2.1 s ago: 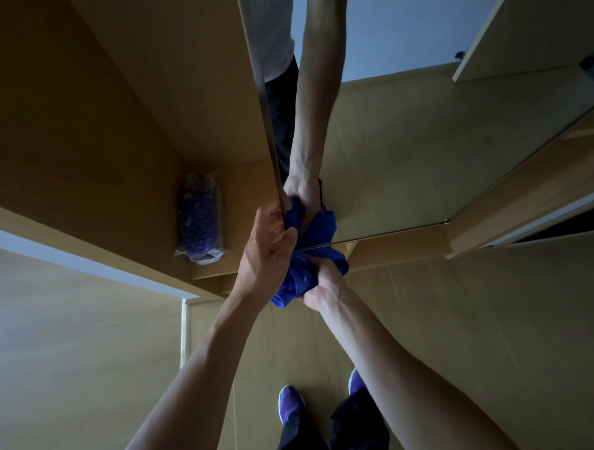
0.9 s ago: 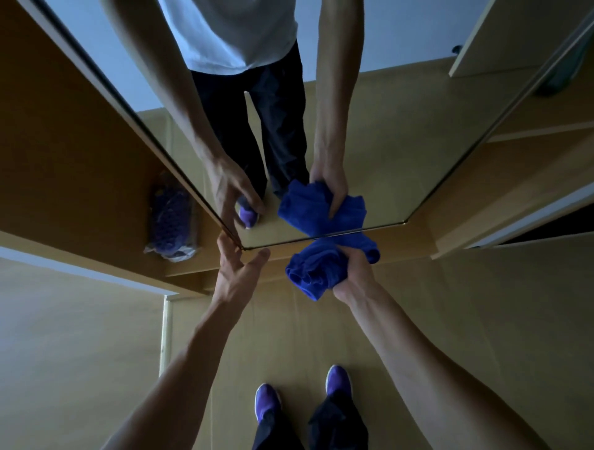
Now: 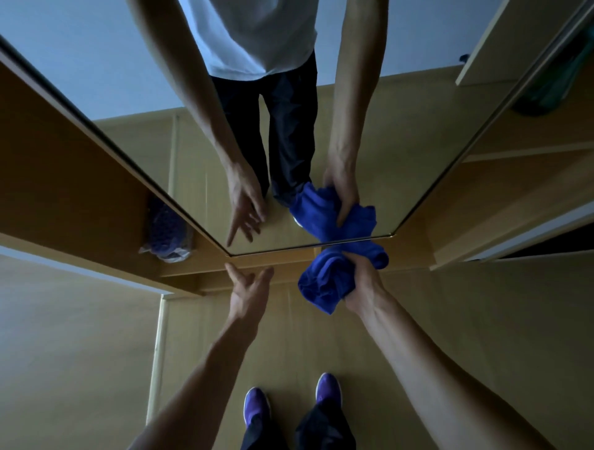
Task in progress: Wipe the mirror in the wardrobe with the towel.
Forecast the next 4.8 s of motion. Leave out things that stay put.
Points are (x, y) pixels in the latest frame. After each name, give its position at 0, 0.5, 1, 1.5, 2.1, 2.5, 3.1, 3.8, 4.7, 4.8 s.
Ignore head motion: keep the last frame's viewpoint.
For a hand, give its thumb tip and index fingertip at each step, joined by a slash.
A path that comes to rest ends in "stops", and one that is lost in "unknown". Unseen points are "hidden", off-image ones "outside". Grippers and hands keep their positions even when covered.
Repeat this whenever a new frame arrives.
blue towel: (332, 274) (356, 277) (336, 276) (361, 272) (364, 269) (335, 275) (404, 270) (439, 264) (415, 249) (406, 259)
full-length framed mirror: (292, 121) (296, 129) (302, 124) (291, 116) (297, 120) (303, 118) (298, 98) (294, 12) (313, 44) (325, 49)
left hand: (275, 267)/(229, 262) (318, 243)/(321, 241) (319, 254)/(324, 245) (309, 251)/(315, 244) (309, 253)/(317, 242) (311, 250)/(322, 245) (314, 257)/(321, 254) (472, 222)/(484, 192) (454, 184)/(446, 166) (461, 189)/(444, 175)
right hand: (338, 256)/(332, 254) (360, 260)/(353, 263) (341, 257)/(334, 259) (364, 256)/(359, 260) (371, 253)/(368, 256) (341, 257)/(338, 264) (404, 253)/(410, 249) (433, 240)/(442, 239) (419, 230)/(420, 230) (411, 240)/(414, 238)

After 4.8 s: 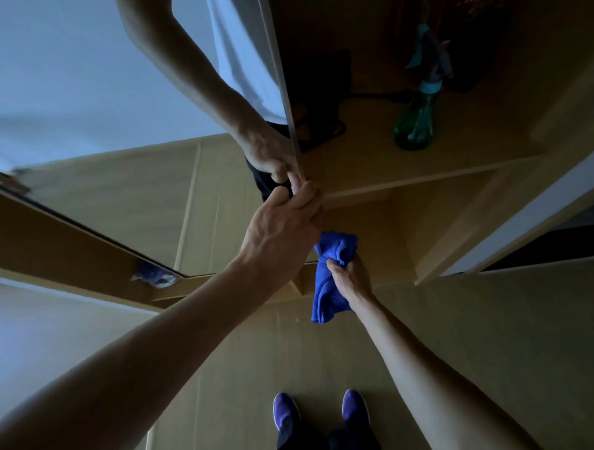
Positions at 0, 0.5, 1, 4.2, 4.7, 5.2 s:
blue towel: (330, 276) (328, 258) (332, 285) (305, 186) (300, 130) (292, 32)
full-length framed mirror: (176, 139) (176, 128) (159, 119) outside outside hidden
left hand: (303, 223)/(309, 210) (307, 216)/(313, 201) (295, 240)/(307, 230) (255, 61)/(280, 16) (255, 9)/outside unknown
right hand: (331, 260)/(339, 258) (328, 239)/(333, 237) (330, 267)/(340, 267) (307, 143)/(308, 153) unknown

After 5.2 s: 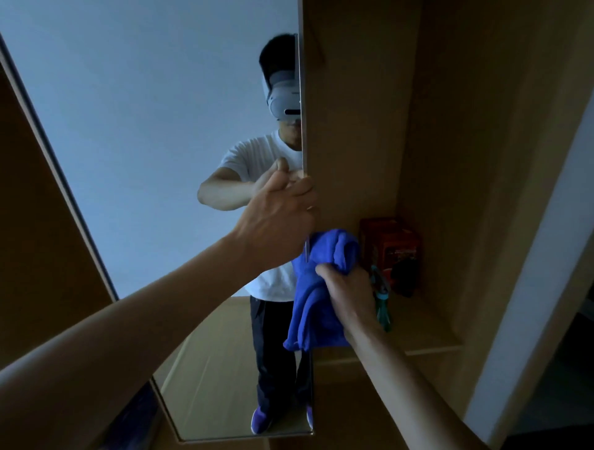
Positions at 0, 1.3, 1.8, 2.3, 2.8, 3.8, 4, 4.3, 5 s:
blue towel: (319, 292) (325, 327) (326, 254) (325, 245) (326, 190) (326, 79) (324, 58) (333, 167) (336, 103)
full-length framed mirror: (190, 199) (180, 191) (171, 171) (173, 168) (171, 171) (166, 147) (166, 141) (166, 140) (167, 133)
left hand: (306, 217)/(304, 214) (303, 213)/(310, 209) (301, 126)/(301, 135) (300, 126)/(299, 137) (302, 121)/(300, 131) (295, 16)/outside outside outside outside
right hand: (319, 272)/(320, 280) (319, 304)/(320, 310) (321, 233)/(328, 239) (321, 221)/(323, 225) (318, 166)/(322, 171) (314, 44)/(327, 43) (314, 21)/(328, 24) (317, 139)/(337, 134) (318, 73)/(342, 68)

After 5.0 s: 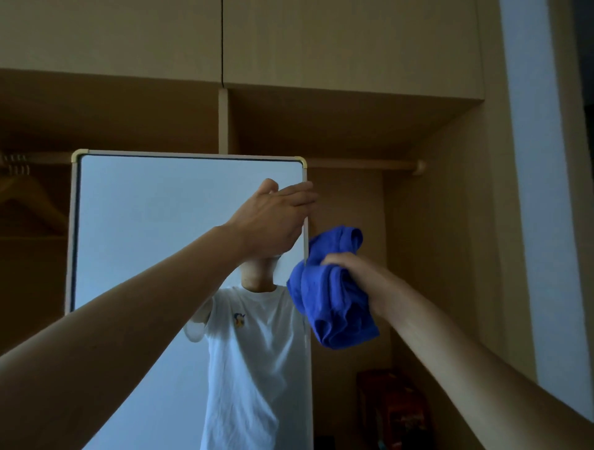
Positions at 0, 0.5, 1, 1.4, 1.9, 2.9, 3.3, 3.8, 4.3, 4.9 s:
blue towel: (334, 290) (329, 212) (333, 227) (325, 180) (321, 167) (278, 163) (256, 161) (262, 164) (186, 162) (238, 167)
full-length framed mirror: (190, 311) (192, 297) (192, 291) (192, 288) (197, 282) (199, 277) (195, 276) (194, 284) (193, 280) (193, 279)
left hand: (299, 219)/(317, 196) (264, 171)/(259, 136) (258, 168)/(257, 151) (255, 168)/(256, 146) (214, 159)/(215, 146) (200, 162)/(206, 140) (199, 167)/(204, 143) (147, 162)/(147, 135) (125, 162)/(131, 138) (92, 162)/(103, 134)
right hand: (319, 267)/(338, 268) (315, 186)/(332, 190) (317, 208)/(334, 207) (313, 162)/(324, 162) (297, 149)/(309, 135) (260, 144)/(268, 141) (226, 142)/(241, 139) (236, 142)/(245, 137) (155, 139)/(173, 135) (210, 143)/(222, 138)

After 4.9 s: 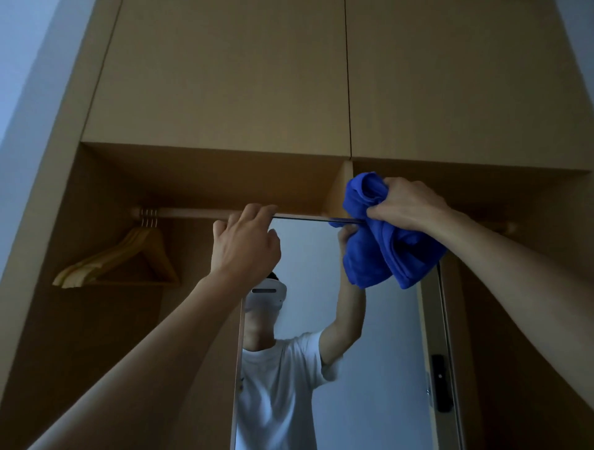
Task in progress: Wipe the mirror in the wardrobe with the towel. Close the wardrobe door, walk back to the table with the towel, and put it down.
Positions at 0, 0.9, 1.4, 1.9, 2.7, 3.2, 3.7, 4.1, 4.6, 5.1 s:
blue towel: (390, 232) (315, 228) (297, 232) (256, 256) outside outside outside outside outside outside
full-length framed mirror: (345, 339) (347, 331) (349, 339) (356, 353) (360, 422) (360, 441) outside outside outside outside
left hand: (270, 227)/(275, 202) (270, 241)/(246, 200) (260, 259)/(246, 224) (258, 281)/(248, 259) outside/(291, 411) outside outside outside outside outside
right hand: (365, 211)/(373, 206) (293, 207)/(302, 201) (279, 208)/(288, 200) (255, 260)/(254, 235) outside/(411, 439) outside outside outside outside outside

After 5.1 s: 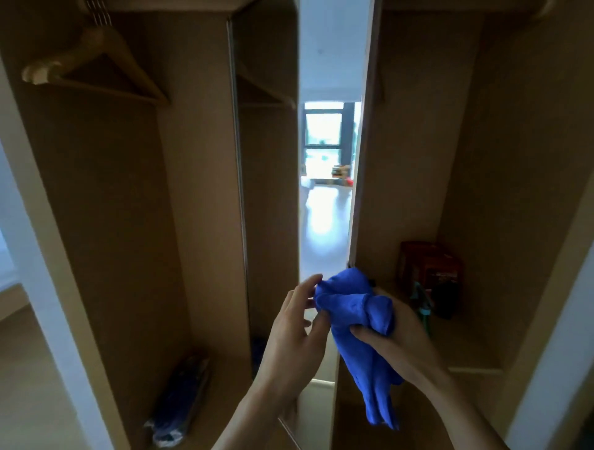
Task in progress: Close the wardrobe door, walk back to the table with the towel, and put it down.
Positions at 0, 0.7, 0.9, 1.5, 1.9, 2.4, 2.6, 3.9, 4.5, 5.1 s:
blue towel: (359, 334) (273, 351) (272, 348) (280, 319) (284, 294) (287, 284) (287, 283) (280, 308) (293, 397) outside
full-length framed mirror: (299, 218) (262, 231) (262, 231) (271, 219) (277, 210) (283, 205) (284, 204) (275, 209) stops
left hand: (319, 309)/(326, 276) (262, 279)/(262, 262) (266, 276)/(266, 261) (274, 250)/(272, 250) (278, 234)/(277, 237) (279, 229)/(278, 233) (281, 226)/(280, 232) (271, 273)/(277, 270) (298, 372)/(301, 365) outside
right hand: (373, 305)/(371, 303) (254, 333)/(269, 300) (260, 332)/(271, 302) (273, 304)/(281, 287) (277, 281)/(282, 268) (281, 273)/(287, 258) (281, 270)/(287, 255) (277, 286)/(279, 282) (310, 349)/(303, 364) outside

